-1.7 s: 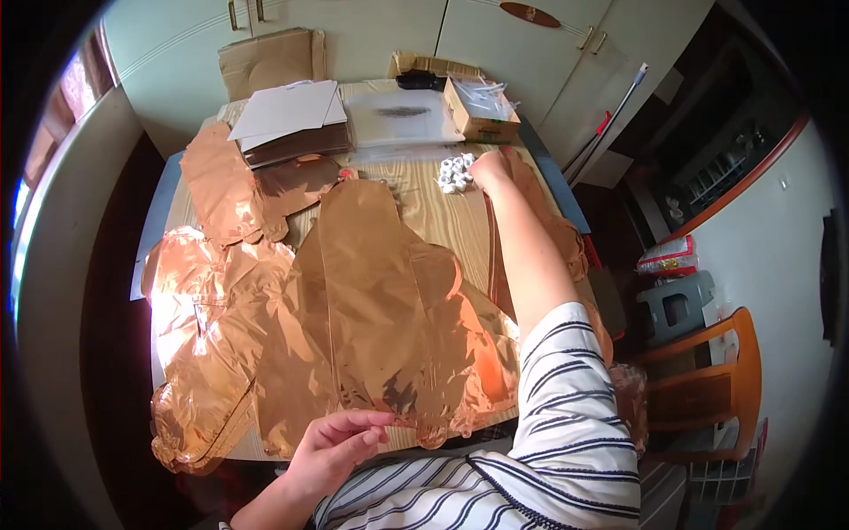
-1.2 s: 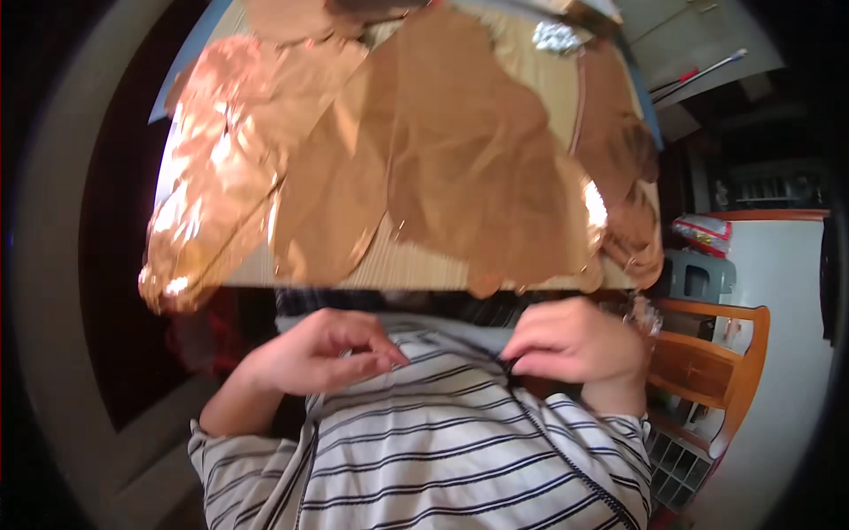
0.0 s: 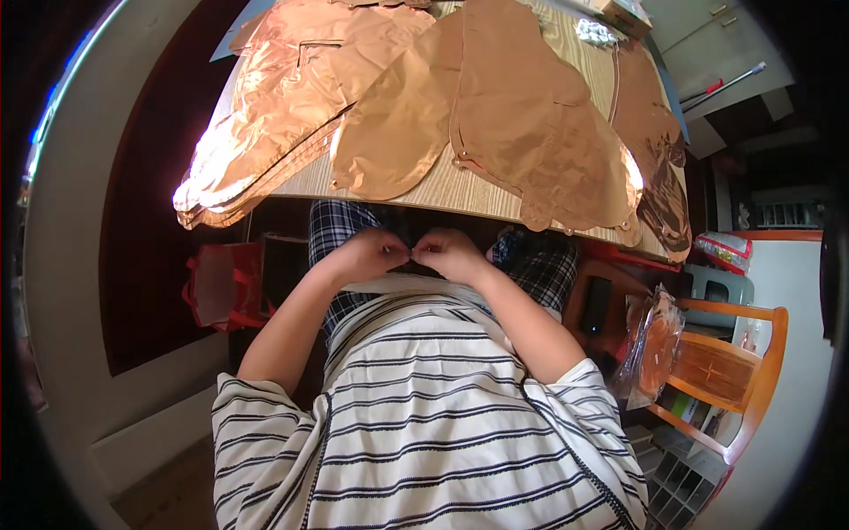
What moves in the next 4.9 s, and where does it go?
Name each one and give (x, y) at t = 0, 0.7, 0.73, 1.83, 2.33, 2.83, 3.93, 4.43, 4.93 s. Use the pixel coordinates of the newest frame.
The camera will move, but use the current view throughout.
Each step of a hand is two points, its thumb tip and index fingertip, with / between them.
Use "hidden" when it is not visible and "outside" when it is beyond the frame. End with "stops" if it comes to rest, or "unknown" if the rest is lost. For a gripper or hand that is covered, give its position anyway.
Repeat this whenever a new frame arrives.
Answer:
white ribbon coil: hidden hidden hidden (451, 213) (454, 220) (481, 267) (500, 299) (466, 226) (471, 256)
left hand: (405, 259)/(405, 258) (427, 301)/(430, 308) (428, 284)/(433, 290) (441, 227)/(455, 220) (461, 264)/(478, 259) (466, 267)/(479, 268) (469, 290)/(486, 284) (452, 254)/(468, 248) (466, 273)/(482, 266)
right hand: (416, 257)/(415, 253) (451, 281)/(451, 283) (449, 284)/(450, 284) (469, 297)/(474, 299) (479, 289)/(485, 288) (497, 244)/(502, 250) (497, 264)/(504, 267) (474, 301)/(477, 299) (484, 258)/(489, 258)

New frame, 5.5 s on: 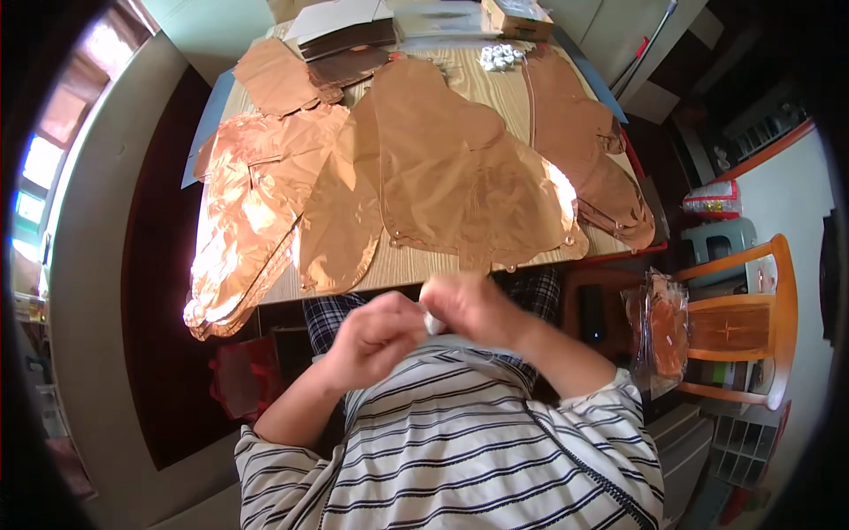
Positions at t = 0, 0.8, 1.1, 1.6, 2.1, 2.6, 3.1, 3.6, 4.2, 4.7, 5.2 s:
white ribbon coil: (432, 323) (445, 334) (434, 322) (416, 295) (423, 310) (424, 297) (441, 291) (455, 277) (514, 82) hidden hidden
left hand: (416, 332)/(430, 325) (427, 337)/(439, 331) (421, 327)/(431, 324) (412, 308)/(421, 300) (428, 324)/(427, 324) (425, 310)/(434, 302) (432, 304)/(442, 296) (443, 285)/(456, 281) (413, 220)/(424, 208) (386, 258)/(400, 250) (383, 327)/(383, 322)
right hand: (424, 321)/(433, 320) (434, 308)/(441, 310) (434, 304)/(441, 305) (419, 322)/(431, 318) (457, 295)/(473, 293) (437, 311)/(438, 301) (457, 292)/(438, 280) (463, 281)/(461, 266) (512, 79)/(515, 81) (535, 74)/(534, 75) (454, 321)/(456, 317)

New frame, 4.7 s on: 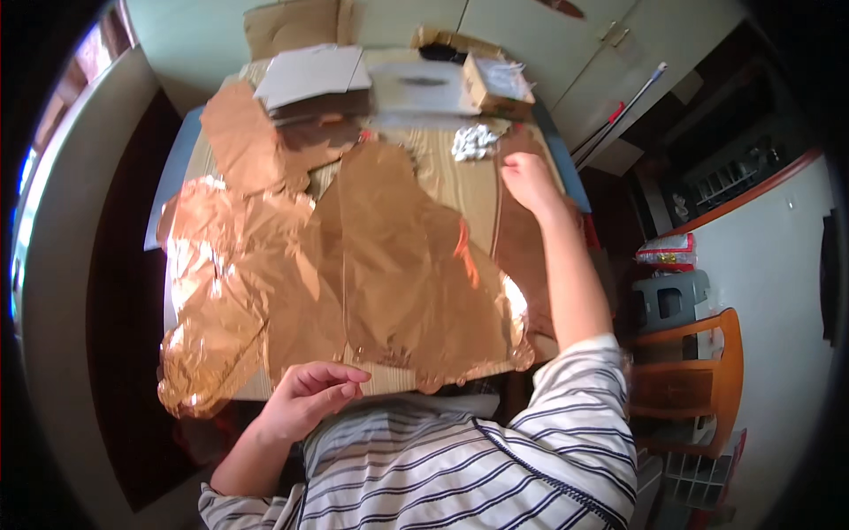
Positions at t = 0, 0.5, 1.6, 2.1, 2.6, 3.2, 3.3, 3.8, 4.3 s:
white ribbon coil: hidden hidden hidden (354, 434) (406, 449) (398, 435) (399, 449) (398, 434) (368, 398)
left hand: (351, 390)/(363, 380) (341, 410)/(341, 404) (359, 411)/(359, 405) (342, 444)/(347, 442) (382, 450)/(393, 449) (380, 440)/(393, 436) (382, 452)/(396, 451) (374, 430)/(388, 427) (365, 418)/(377, 415)
right hand: (504, 170)/(503, 168) (405, 403)/(407, 398) (373, 399)/(373, 397) (374, 444)/(369, 440) (410, 434)/(415, 430) (403, 461)/(408, 458) (402, 441)/(403, 438) (402, 440)/(406, 437) (391, 441)/(397, 441)

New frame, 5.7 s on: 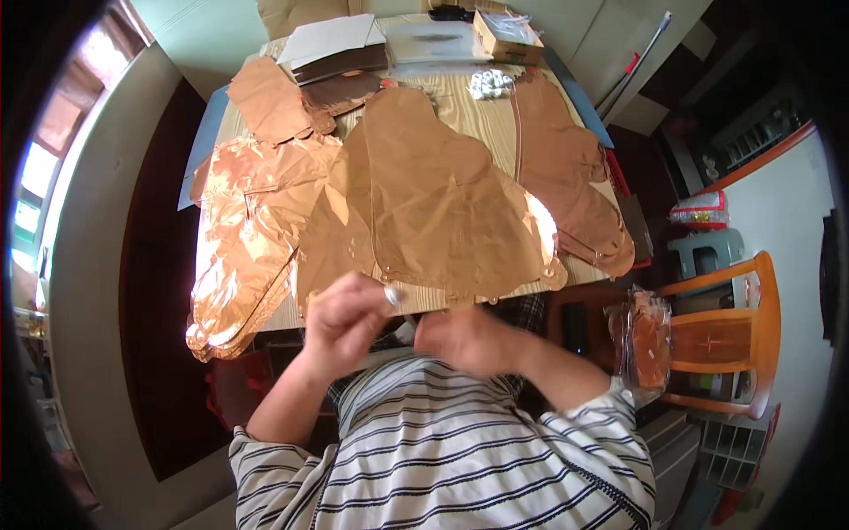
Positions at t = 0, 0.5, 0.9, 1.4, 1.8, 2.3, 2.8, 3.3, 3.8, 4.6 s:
white ribbon coil: (393, 295) (433, 350) (405, 308) (419, 331) (408, 299) (418, 319) (429, 330) (416, 317) (415, 305) (431, 341)
left hand: (396, 323)/(412, 315) (411, 350)/(428, 345) (403, 330)/(416, 324) (405, 337)/(415, 332) (401, 320)/(409, 317) (411, 328)/(419, 323) (420, 338)/(426, 334) (408, 322)/(423, 316) (404, 323)/(417, 307) (422, 339)/(430, 346)
right hand: (425, 336)/(427, 336) (429, 314)/(436, 319) (419, 351)/(426, 349) (424, 318)/(428, 318) (421, 352)/(426, 352) (425, 316)/(430, 318) (421, 320)/(426, 320) (419, 307)/(430, 313) (416, 324)/(435, 327) (439, 350)/(433, 334)

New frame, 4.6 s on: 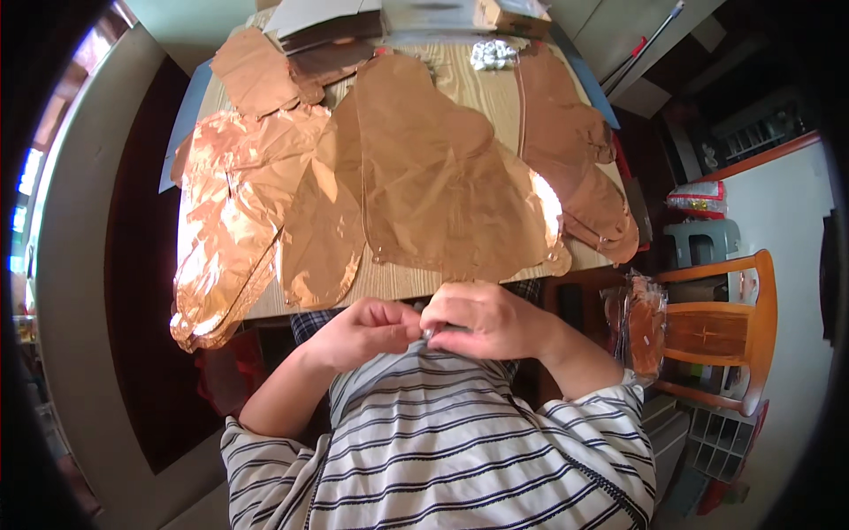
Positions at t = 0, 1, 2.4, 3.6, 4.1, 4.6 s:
white ribbon coil: (427, 333) (502, 76) hidden hidden hidden hidden
white ribbon coil: hidden hidden hidden (373, 358) (416, 382) (386, 337)
left hand: (417, 330)/(426, 337) (380, 299)/(397, 294) (374, 333)/(377, 326) (358, 369)/(362, 368) (396, 379)/(404, 379) (371, 339)/(384, 334)
right hand: (436, 342)/(430, 326) (502, 68)/(506, 72) (410, 329)/(409, 326) (386, 352)/(388, 352) (420, 348)/(423, 343) (408, 392)/(413, 389)

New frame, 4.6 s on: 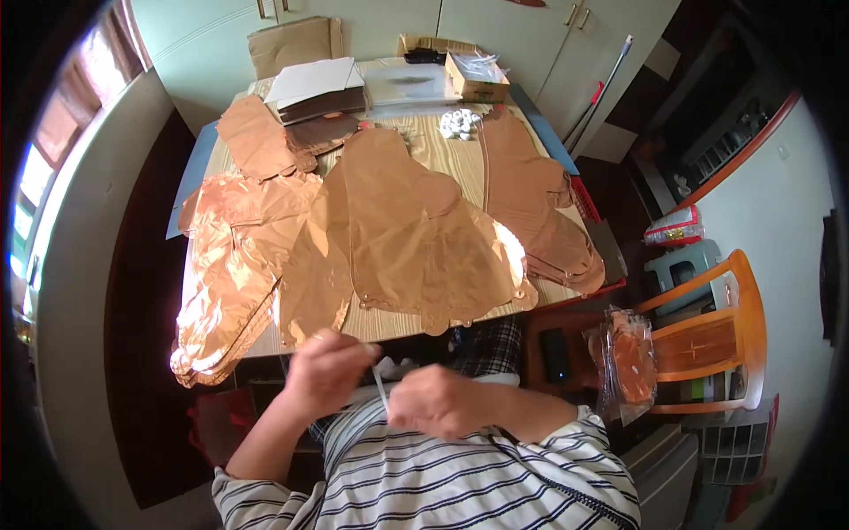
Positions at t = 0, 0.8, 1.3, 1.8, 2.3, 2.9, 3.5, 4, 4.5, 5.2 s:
white ribbon coil: (374, 363) (367, 351) (408, 381) (412, 383) (382, 340) (390, 349) (404, 364) (385, 337) (391, 352) (395, 353)
left hand: (361, 367)/(373, 360) (373, 377)/(386, 367) (388, 383)/(400, 376) (394, 384)/(400, 380) (381, 361)/(390, 357) (386, 369)/(397, 359) (394, 375)/(406, 368) (384, 360)/(394, 353) (393, 369)/(400, 366) (390, 367)/(398, 364)
right hand: (396, 411)/(400, 410) (398, 378)/(400, 377) (408, 351)/(409, 349) (405, 377)/(409, 375) (397, 395)/(400, 392) (405, 396)/(408, 392) (408, 369)/(409, 370) (400, 381)/(407, 379) (404, 362)/(405, 363) (403, 383)/(409, 382)

